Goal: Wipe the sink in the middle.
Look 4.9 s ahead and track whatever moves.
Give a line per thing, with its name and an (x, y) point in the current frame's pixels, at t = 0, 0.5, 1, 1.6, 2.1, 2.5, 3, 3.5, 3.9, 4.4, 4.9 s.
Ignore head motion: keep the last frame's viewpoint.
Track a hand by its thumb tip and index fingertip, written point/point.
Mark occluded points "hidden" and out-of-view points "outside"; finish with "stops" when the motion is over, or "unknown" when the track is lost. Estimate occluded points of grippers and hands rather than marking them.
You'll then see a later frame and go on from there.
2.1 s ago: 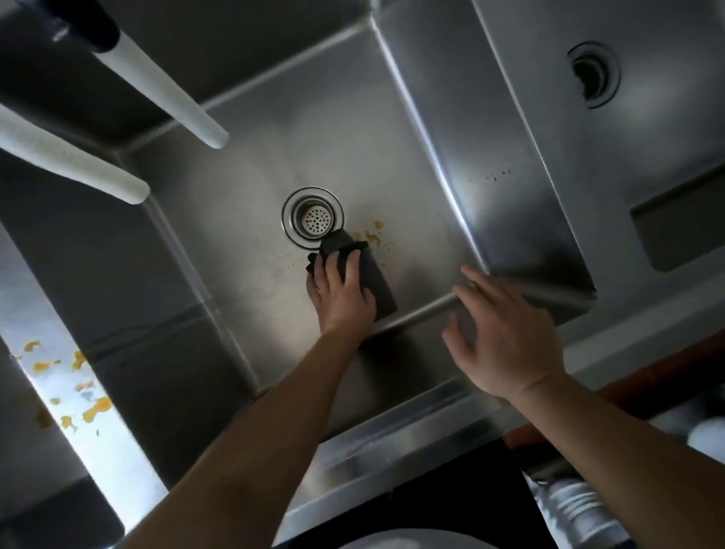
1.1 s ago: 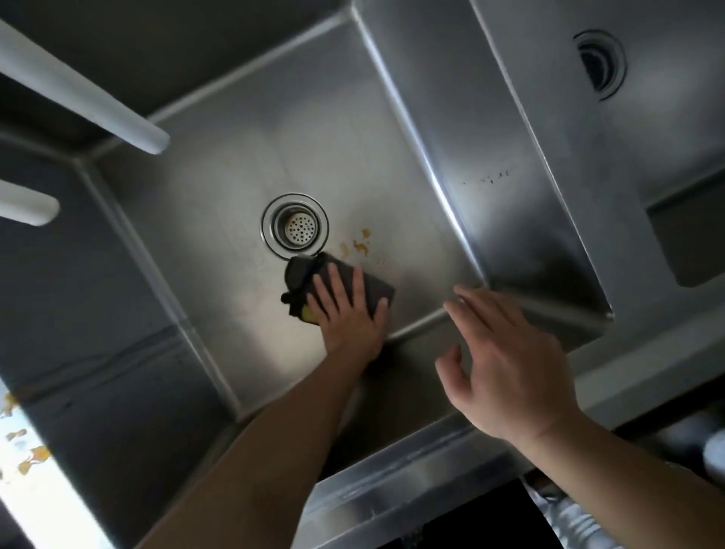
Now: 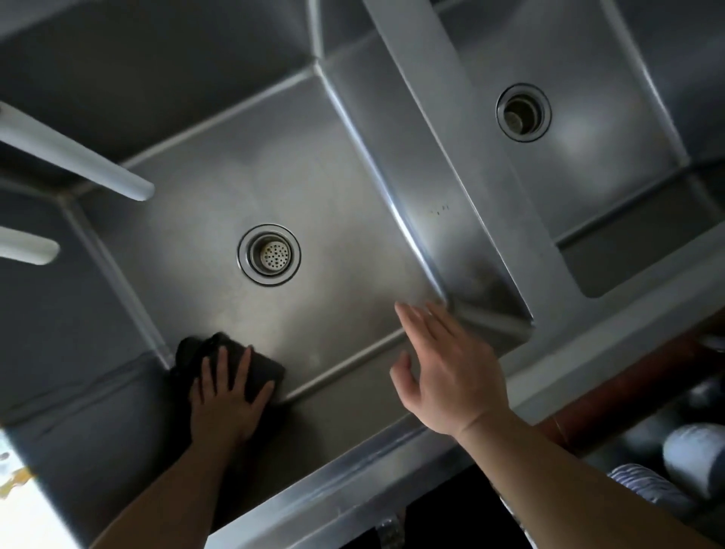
dark gray cleaning cloth: (229, 368) (201, 304) (362, 215) (389, 260) (385, 248) (409, 226) (437, 220) (482, 315) (470, 536) outside (441, 524)
left hand: (269, 383)/(244, 353) (241, 266)/(199, 277) (407, 241)/(387, 204) (413, 277)/(381, 260) (405, 274)/(388, 268) (414, 242)/(401, 228) (440, 252)/(418, 190) (467, 367)/(463, 268) outside/(471, 460) outside outside
right hand: (408, 359)/(403, 314) (373, 380)/(373, 303) (416, 293)/(413, 246) (491, 241)/(506, 186) (490, 240)/(504, 187) (485, 243)/(504, 186) (485, 244)/(503, 188) (530, 274)/(538, 219) outside/(513, 426) outside (439, 529)/(425, 518)

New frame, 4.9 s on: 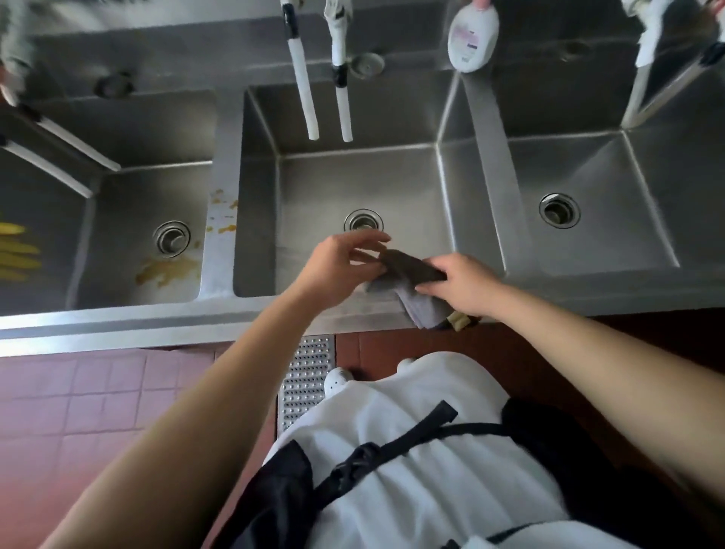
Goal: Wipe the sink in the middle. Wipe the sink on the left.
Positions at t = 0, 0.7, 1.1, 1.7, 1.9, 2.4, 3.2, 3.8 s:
dark gray cleaning cloth: (417, 289) (385, 294) (250, 296) (217, 152) (221, 167) (216, 223) (230, 206) (338, 211)
left hand: (378, 272)/(391, 244) (206, 347)/(164, 341) (168, 298)/(134, 277) (181, 295)/(146, 287) (181, 298)/(153, 296) (181, 301)/(166, 300) (180, 300)/(169, 299) (256, 252)/(230, 220)
right hand: (415, 288)/(410, 284) (374, 320)/(358, 305) (242, 306)/(233, 294) (221, 167)/(221, 157) (216, 195)/(222, 176) (209, 228)/(218, 204) (227, 222)/(235, 195) (347, 214)/(343, 200)

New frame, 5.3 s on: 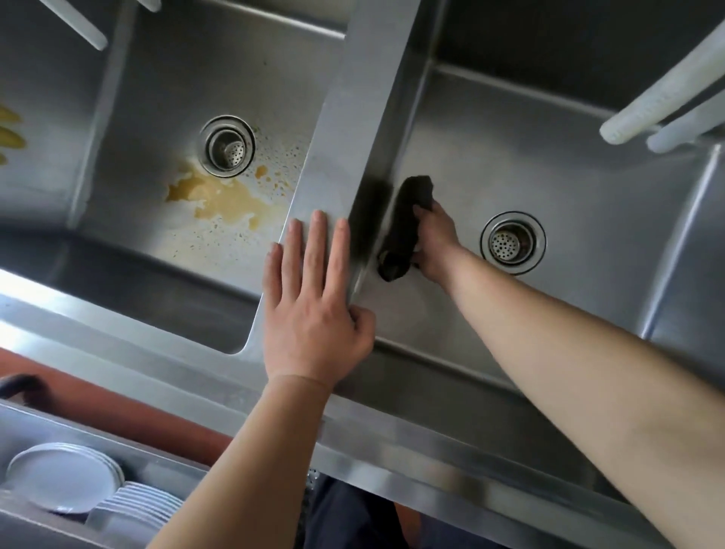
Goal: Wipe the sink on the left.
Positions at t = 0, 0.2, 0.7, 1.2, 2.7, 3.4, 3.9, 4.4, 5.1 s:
dark gray cleaning cloth: (404, 228) (375, 222) (381, 201) (148, 185) (207, 52) (337, 90) (331, 69) (335, 86) (281, 252)
left hand: (352, 307)/(329, 222) (355, 310)/(331, 221) (368, 321)/(341, 223) (62, 229)/(95, 151) (240, 46)/(204, 27) (361, 118)/(366, 84) (370, 81)/(360, 37) (365, 114)/(367, 81) (271, 293)/(302, 279)
right hand: (415, 214)/(413, 195) (380, 206)/(375, 197) (383, 189)/(372, 167) (164, 159)/(148, 128) (326, 6)/outside (324, 10)/outside (322, 7)/outside (320, 13)/outside (270, 254)/(318, 195)

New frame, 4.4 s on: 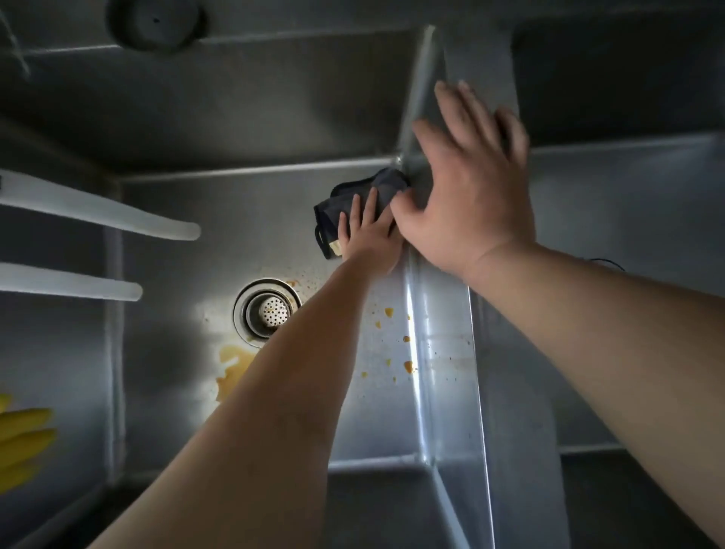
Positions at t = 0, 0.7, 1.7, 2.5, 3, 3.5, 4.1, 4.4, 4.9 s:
dark gray cleaning cloth: (359, 211) (373, 403) (365, 277) (347, 447) (324, 442) (343, 408) (315, 262) (315, 404) (309, 215)
left hand: (402, 227)/(388, 194) (386, 458)/(410, 425) (399, 311)/(404, 273) (314, 465)/(327, 429) (171, 428)/(148, 383) (187, 366)/(168, 340) stops
right hand: (404, 187)/(418, 130) (456, 474)/(501, 391) (457, 471)/(506, 394) (452, 481)/(495, 400) (316, 467)/(293, 409) (316, 424)/(318, 374) (287, 256)/(307, 218) (291, 399)/(313, 357) (281, 204)/(307, 169)

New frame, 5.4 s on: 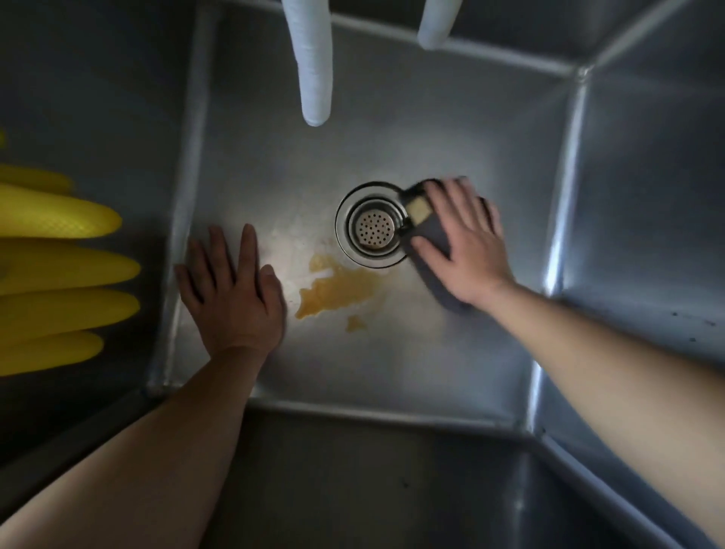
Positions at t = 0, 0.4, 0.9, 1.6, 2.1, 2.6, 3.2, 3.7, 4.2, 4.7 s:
dark gray cleaning cloth: (444, 242) (424, 129) (292, 224) (401, 272) (357, 357) (329, 264) (356, 325) (289, 113) (221, 124) (191, 359)
left hand: (263, 271)/(243, 231) (262, 270)/(241, 230) (263, 279)/(241, 235) (197, 503)/(186, 417) (203, 499)/(206, 443) (202, 502)/(180, 404) outside outside outside outside
right hand: (419, 238)/(433, 186) (408, 105)/(458, 76) (273, 229)/(302, 171) (397, 275)/(383, 222) (346, 396)/(328, 345) (322, 322)/(281, 282) (371, 381)/(349, 331) (270, 163)/(287, 114) (193, 195)/(193, 144) (251, 400)/(200, 396)

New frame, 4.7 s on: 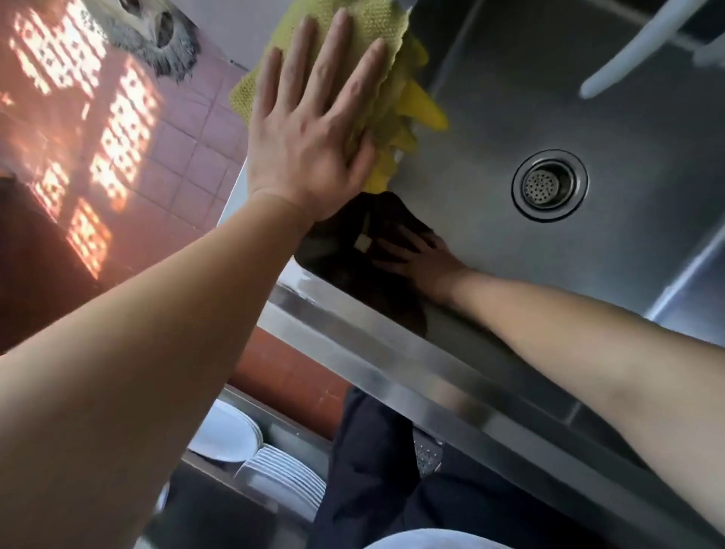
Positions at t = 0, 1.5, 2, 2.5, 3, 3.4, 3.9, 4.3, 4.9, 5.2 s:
dark gray cleaning cloth: (379, 232) (517, 307) (597, 329) (689, 180) (579, 257) (653, 298) outside outside (625, 488) (545, 430)
left hand: (369, 131)/(369, 45) (489, 331)/(513, 335) (570, 353)/(601, 360) (683, 232)/(724, 190) (554, 275)/(619, 277) (627, 300)/(661, 291) outside outside (518, 509)/(607, 488) (306, 396)/(312, 333)
right hand: (406, 274)/(375, 258) outside outside (718, 459)/outside (719, 458)/outside (713, 459)/outside (702, 452)/outside outside (615, 515)/(634, 459) (549, 449)/(566, 397)

